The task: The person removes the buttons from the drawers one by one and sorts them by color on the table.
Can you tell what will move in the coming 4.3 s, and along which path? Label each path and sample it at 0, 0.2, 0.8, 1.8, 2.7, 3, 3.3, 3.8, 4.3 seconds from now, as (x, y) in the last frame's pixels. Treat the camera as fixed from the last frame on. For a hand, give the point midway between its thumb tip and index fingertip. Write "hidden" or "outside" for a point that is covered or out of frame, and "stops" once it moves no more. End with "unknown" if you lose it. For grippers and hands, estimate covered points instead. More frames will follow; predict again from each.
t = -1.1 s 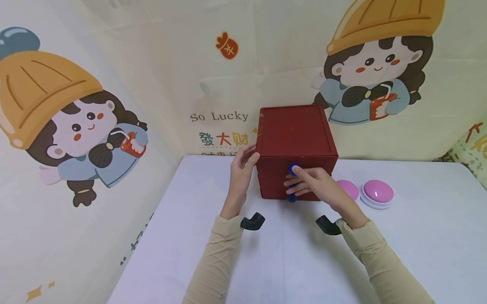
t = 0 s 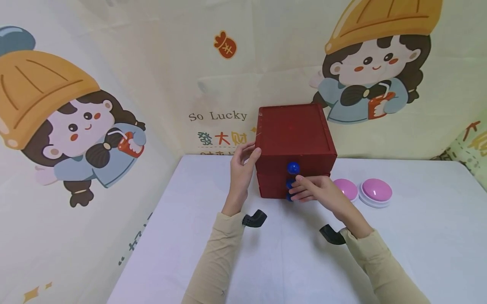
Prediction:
red middle drawer with blue knob: (291, 182) (291, 182) (291, 182) (293, 183) (294, 185) (294, 186) (294, 187) stops
right hand: (294, 184) (296, 186) (295, 188) (290, 191) (291, 198) (291, 200) (291, 202) (291, 206) (292, 209)

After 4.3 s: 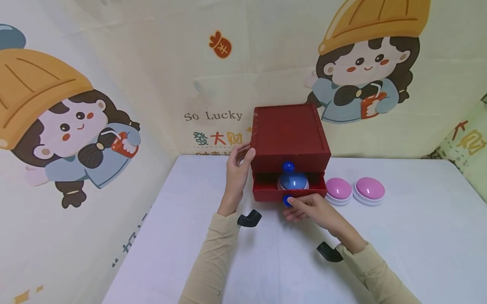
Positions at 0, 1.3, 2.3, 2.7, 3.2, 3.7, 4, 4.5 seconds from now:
red middle drawer with blue knob: (289, 189) (290, 193) (290, 198) (291, 200) stops
right hand: (287, 208) (289, 217) (290, 224) (292, 229) (291, 231) stops

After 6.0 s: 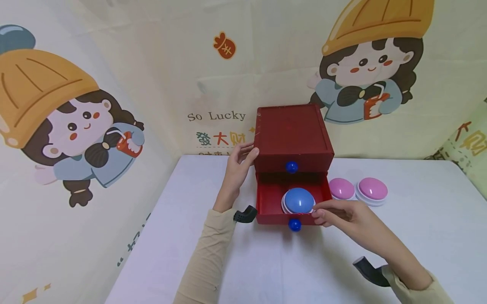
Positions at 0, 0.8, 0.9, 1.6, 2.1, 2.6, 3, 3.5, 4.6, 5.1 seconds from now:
right hand: (317, 215) (314, 201) (312, 199) (302, 197) (298, 198) (294, 199) (292, 200) (293, 201) (294, 195) (297, 195)

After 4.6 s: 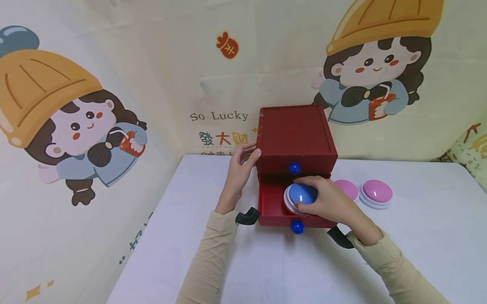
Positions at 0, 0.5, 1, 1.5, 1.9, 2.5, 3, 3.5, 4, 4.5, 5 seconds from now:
blue dome button with white base: (301, 198) (305, 198) (311, 196) (320, 195) (327, 195) (340, 194) (350, 196) (357, 199) (363, 203) (360, 210) (357, 217)
right hand: (296, 197) (300, 197) (306, 194) (315, 192) (322, 192) (334, 192) (346, 193) unknown

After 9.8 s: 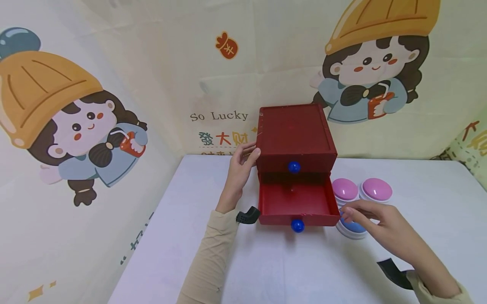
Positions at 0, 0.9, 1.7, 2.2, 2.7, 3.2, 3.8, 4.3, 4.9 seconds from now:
right hand: (345, 213) (331, 225) (316, 231) (306, 234) (300, 235) (298, 238) (299, 238) (300, 237) (297, 232)

